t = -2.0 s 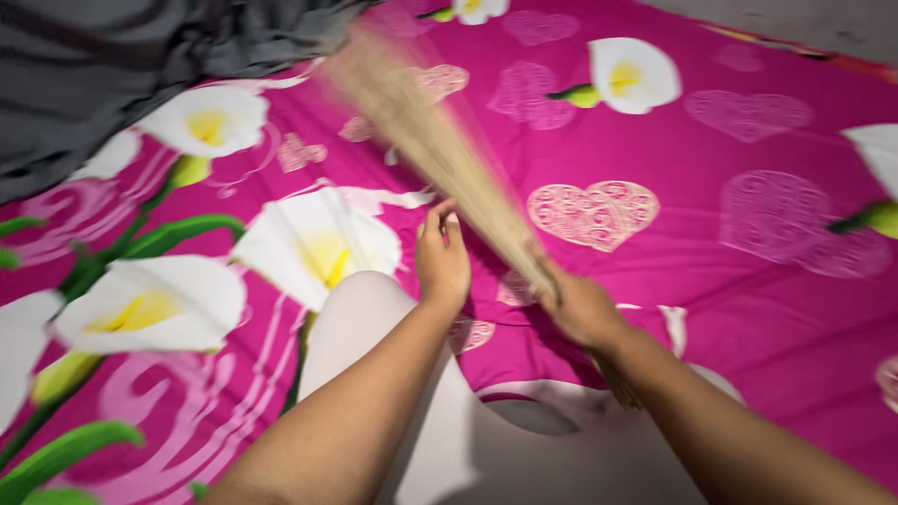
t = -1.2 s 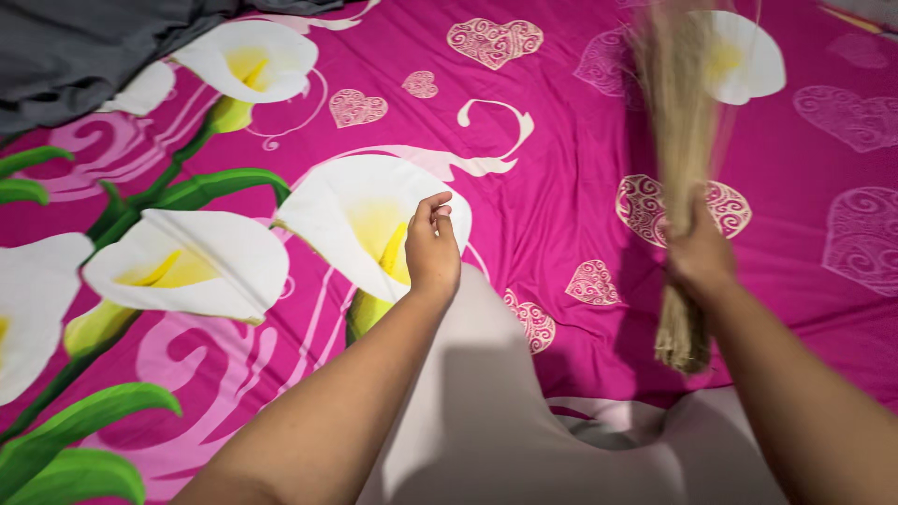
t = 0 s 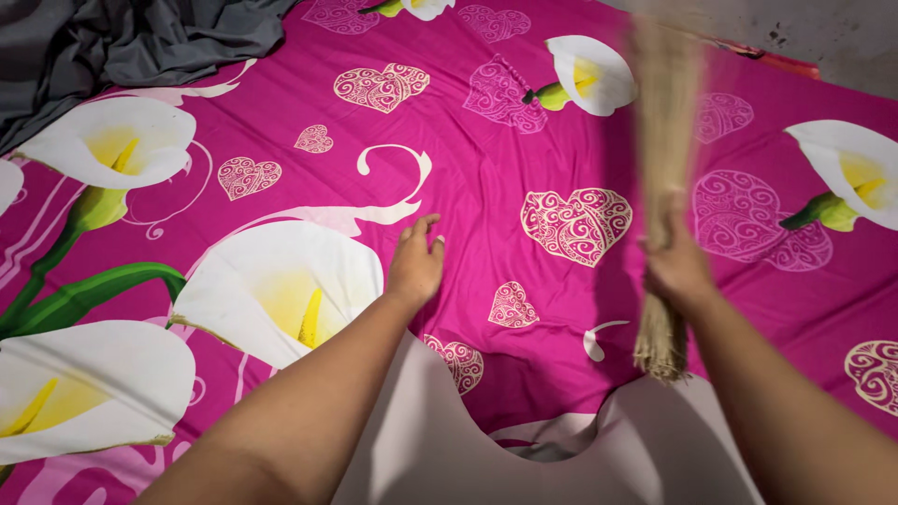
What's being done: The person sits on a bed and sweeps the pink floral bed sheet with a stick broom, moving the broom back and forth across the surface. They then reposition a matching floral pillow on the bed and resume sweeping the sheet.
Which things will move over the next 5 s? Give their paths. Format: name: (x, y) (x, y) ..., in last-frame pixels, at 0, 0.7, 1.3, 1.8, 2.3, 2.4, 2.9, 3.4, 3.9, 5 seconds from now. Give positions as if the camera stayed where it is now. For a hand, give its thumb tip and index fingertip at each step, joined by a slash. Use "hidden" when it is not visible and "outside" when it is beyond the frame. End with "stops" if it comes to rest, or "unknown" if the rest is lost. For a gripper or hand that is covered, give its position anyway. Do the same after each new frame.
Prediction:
straw-colored stick broom: (665, 175) (867, 345) (851, 275) (820, 346) outside outside (802, 281) outside (798, 261) (891, 292)
left hand: (439, 240)/(434, 218) (492, 246)/(490, 224) (643, 275)/(650, 247) (688, 251)/(695, 224) (737, 271)/(749, 247) (739, 267)/(751, 243) (702, 242)/(708, 219) (713, 239)/(722, 217) (699, 236)/(704, 215) (832, 277)/(818, 230)
right hand: (645, 247)/(678, 197) (821, 375)/(858, 341) (809, 314)/(868, 269) (805, 397)/(829, 364) outside outside (816, 299)/(804, 303) outside (795, 300)/(813, 264) (819, 347)/outside

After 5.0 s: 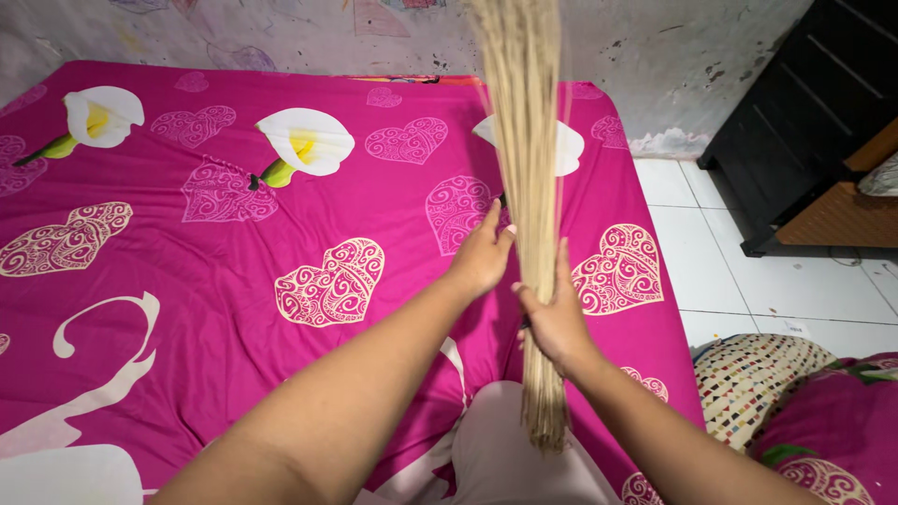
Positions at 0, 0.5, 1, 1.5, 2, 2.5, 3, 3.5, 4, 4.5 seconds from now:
straw-colored stick broom: (535, 224) (493, 236) (704, 309) (513, 255) (687, 277) (525, 184) (607, 200) (632, 182) (602, 267) (617, 242)
left hand: (513, 227)/(493, 196) (502, 264)/(494, 258) (472, 292)/(468, 283) (456, 271)/(449, 247) (437, 275)/(431, 251) (416, 247)/(409, 227) (387, 244)/(380, 225) (407, 241)/(400, 220) (413, 249)/(405, 226) (408, 271)/(398, 246)
right hand: (518, 286)/(569, 237) (518, 310)/(523, 246) (685, 341)/(712, 298) (546, 321)/(532, 271) (671, 313)/(700, 270) (530, 232)/(532, 188) (600, 239)/(607, 211) (619, 215)/(640, 179) (600, 313)/(615, 272) (602, 283)/(625, 242)

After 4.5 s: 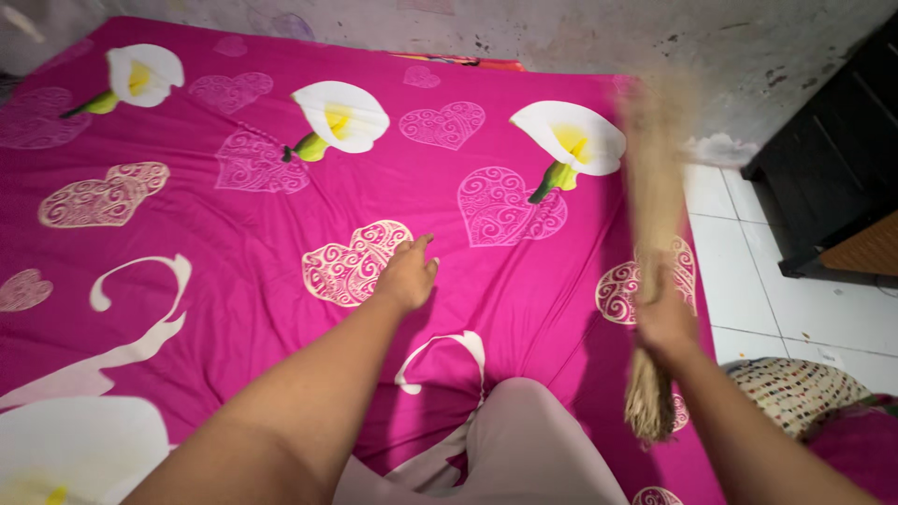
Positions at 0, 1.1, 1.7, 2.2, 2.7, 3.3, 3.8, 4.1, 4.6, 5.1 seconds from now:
straw-colored stick broom: (655, 252) (525, 249) (585, 327) (578, 340) (666, 390) (536, 374) (692, 326) (507, 333) (622, 359) (649, 318)
left hand: (435, 262)/(427, 234) (282, 348)/(264, 324) (333, 351)/(324, 325) (353, 363)/(336, 344) (361, 354)/(334, 331) (399, 386)/(377, 359) (391, 419)/(374, 384) (388, 423)/(370, 388) (358, 412)/(329, 387) (374, 407)/(350, 383)
right hand: (634, 293)/(664, 253) (520, 295)/(536, 242) (599, 385)/(605, 335) (630, 449)/(621, 390) (693, 485)/(700, 420) (624, 486)/(601, 428) (678, 386)/(702, 330) (563, 412)/(545, 359) (644, 426)/(649, 382) (650, 397)/(669, 345)

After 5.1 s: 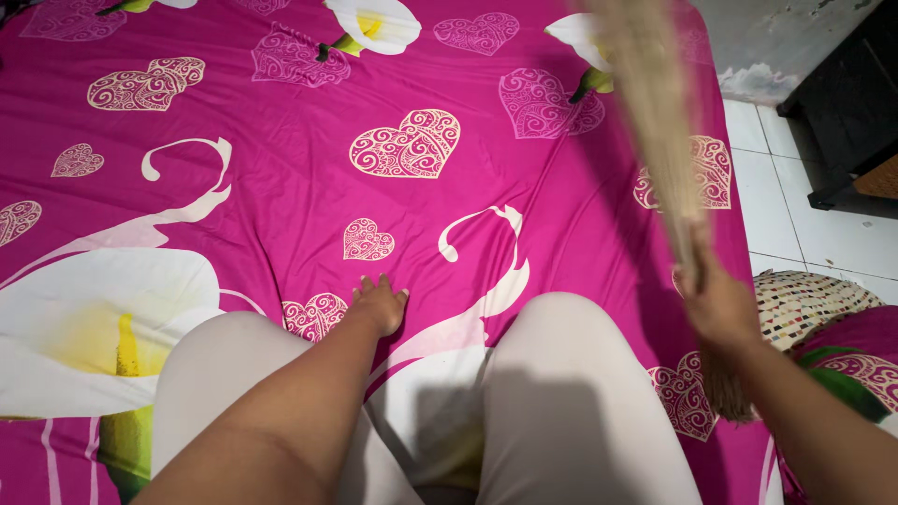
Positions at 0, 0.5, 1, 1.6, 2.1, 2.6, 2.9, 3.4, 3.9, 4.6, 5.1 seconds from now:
straw-colored stick broom: (681, 196) (627, 256) (716, 205) (632, 246) (627, 117) (167, 192) (258, 217) (438, 127) (409, 149) (561, 141) (601, 191)
right hand: (676, 272)/(698, 224) (640, 302)/(646, 264) (697, 269)/(728, 230) (628, 297)/(645, 265) (624, 176)/(646, 135) (264, 225)/(230, 192) (304, 237)/(294, 207) (434, 158)/(449, 126) (427, 175)/(419, 143) (563, 189)/(581, 150) (605, 223)/(616, 194)

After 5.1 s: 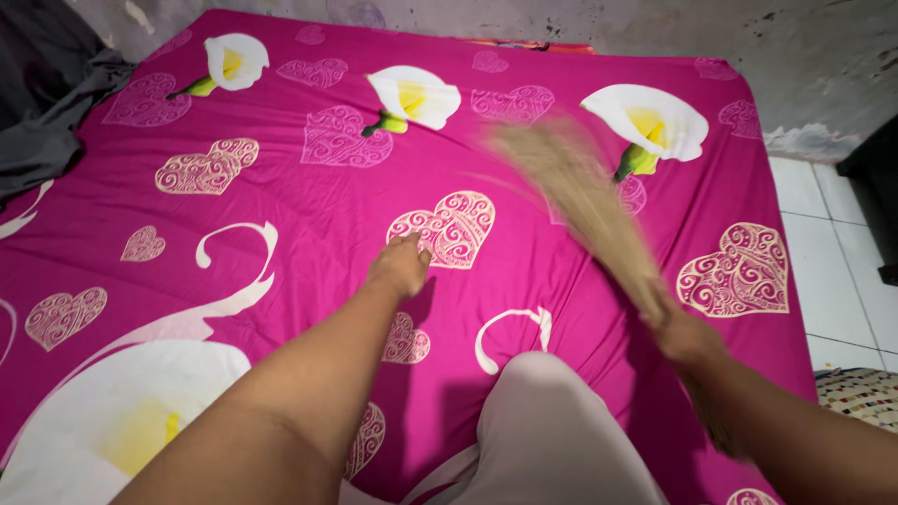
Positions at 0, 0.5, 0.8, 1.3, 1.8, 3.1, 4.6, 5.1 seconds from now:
straw-colored stick broom: (638, 276) (746, 226) (598, 200) (805, 277) (682, 242) (741, 421) (719, 197) (767, 131)
left hand: (426, 251)/(414, 232) (483, 213)/(477, 201) (487, 220)/(477, 206) (474, 219)/(467, 206) (510, 223)/(501, 209) (494, 317)/(490, 307) (557, 206)/(543, 206) (571, 164)/(557, 167)
right hand: (643, 312)/(655, 279) (726, 270)/(764, 234) (607, 240)/(612, 197) (784, 301)/(825, 281) (691, 293)/(703, 252) outside/(772, 447) (719, 217)/(734, 198) (759, 173)/(789, 140)

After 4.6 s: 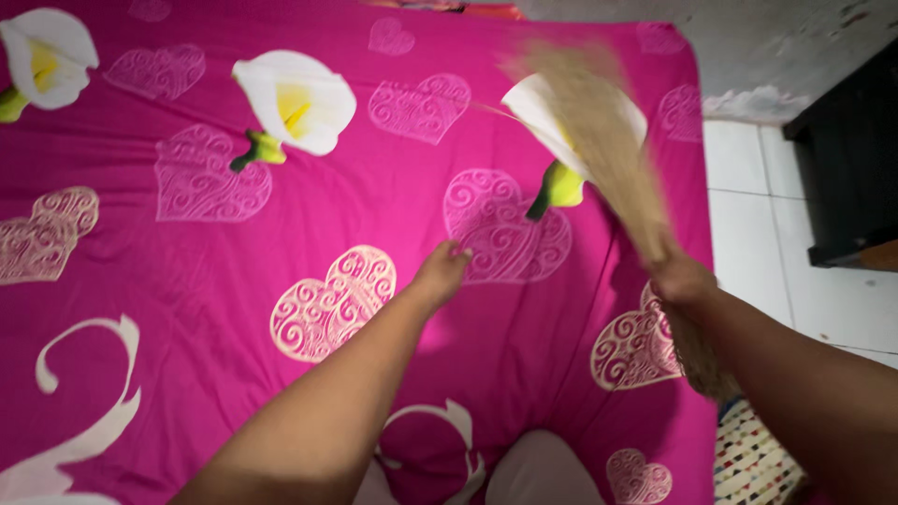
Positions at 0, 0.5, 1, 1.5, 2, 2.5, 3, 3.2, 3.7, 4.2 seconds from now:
straw-colored stick broom: (645, 222) (693, 166) (736, 217) (728, 189) (724, 210) (577, 143) (538, 154) (686, 173) (604, 130) (585, 245)
left hand: (471, 249)/(459, 239) (483, 200)/(471, 194) (461, 198)/(451, 197) (490, 173)/(481, 169) (450, 184)/(446, 184) (393, 183)/(388, 183) (308, 210)/(308, 210) (330, 190)/(328, 189) (336, 186)/(334, 185) (344, 207)/(342, 205)
right hand: (645, 247)/(662, 220) (681, 221)/(716, 177) (724, 244)/(755, 215) (715, 240)/(750, 195) (714, 235)/(740, 198) (571, 190)/(591, 136) (540, 184)/(549, 148) (657, 203)/(694, 188) (592, 193)/(621, 143) (602, 315)/(617, 273)

